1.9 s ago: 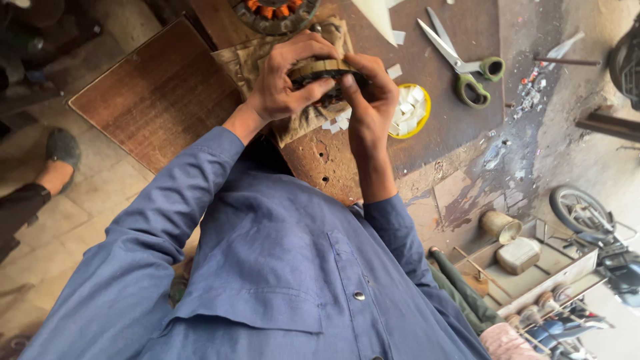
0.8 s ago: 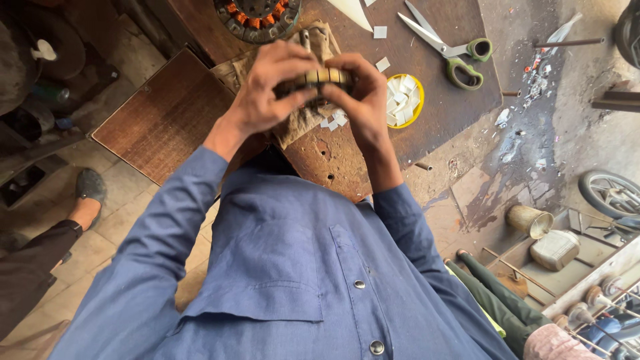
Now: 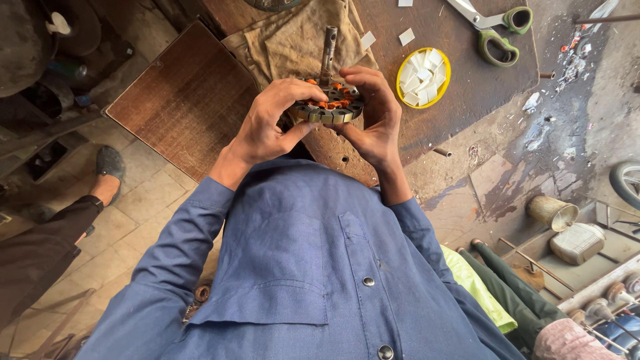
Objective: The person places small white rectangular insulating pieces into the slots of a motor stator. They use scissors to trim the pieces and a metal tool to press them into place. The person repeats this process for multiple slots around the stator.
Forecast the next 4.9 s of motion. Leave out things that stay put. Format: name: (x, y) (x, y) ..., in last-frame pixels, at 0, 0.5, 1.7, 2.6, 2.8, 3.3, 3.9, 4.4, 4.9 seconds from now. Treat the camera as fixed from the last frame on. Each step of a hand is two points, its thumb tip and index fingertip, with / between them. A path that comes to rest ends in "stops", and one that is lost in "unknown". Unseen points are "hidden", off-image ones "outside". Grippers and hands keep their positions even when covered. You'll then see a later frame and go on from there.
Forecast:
motor stator with shaft: (325, 106) (325, 107) (327, 104) (326, 97) (324, 95) (310, 70) (320, 61) (323, 56) (323, 56)
small white insulating piece: hidden hidden hidden hidden hidden hidden (355, 97) (367, 103) (361, 123)
left hand: (315, 124)/(320, 98) (317, 121)/(319, 96) (328, 114)/(324, 93) (331, 106)/(326, 87) (332, 104)/(326, 83) (323, 71)/(316, 52) (321, 70)/(312, 29) (311, 75)/(298, 40) (353, 124)/(327, 85)
right hand: (329, 122)/(347, 79) (325, 121)/(338, 103) (333, 115)/(358, 75) (332, 108)/(361, 68) (332, 108)/(363, 58) (389, 99)/(400, 82) (358, 103)/(366, 97) (372, 107)/(374, 102) (383, 127)/(372, 115)

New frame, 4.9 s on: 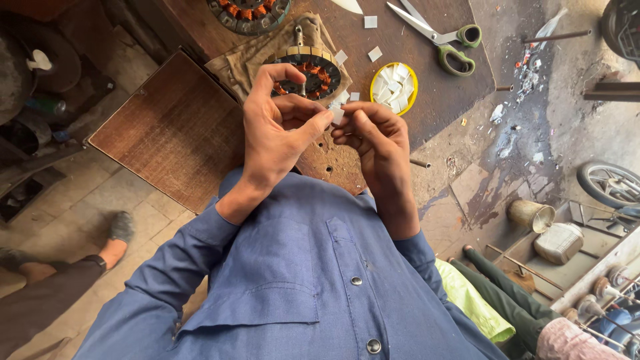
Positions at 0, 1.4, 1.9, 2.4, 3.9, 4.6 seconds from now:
small white insulating piece: (336, 114) (369, 143) (386, 158) (385, 118) hidden hidden
left hand: (328, 112)/(302, 79) (363, 147)/(340, 121) (383, 160)/(354, 156) (339, 98)/(319, 71) (334, 65)/(328, 48) (319, 61)/(316, 48)
right hand: (356, 118)/(346, 109) (376, 149)/(371, 147) (393, 165)/(389, 161) (388, 117)/(382, 117) (340, 68)/(337, 64) (341, 56)/(342, 49)

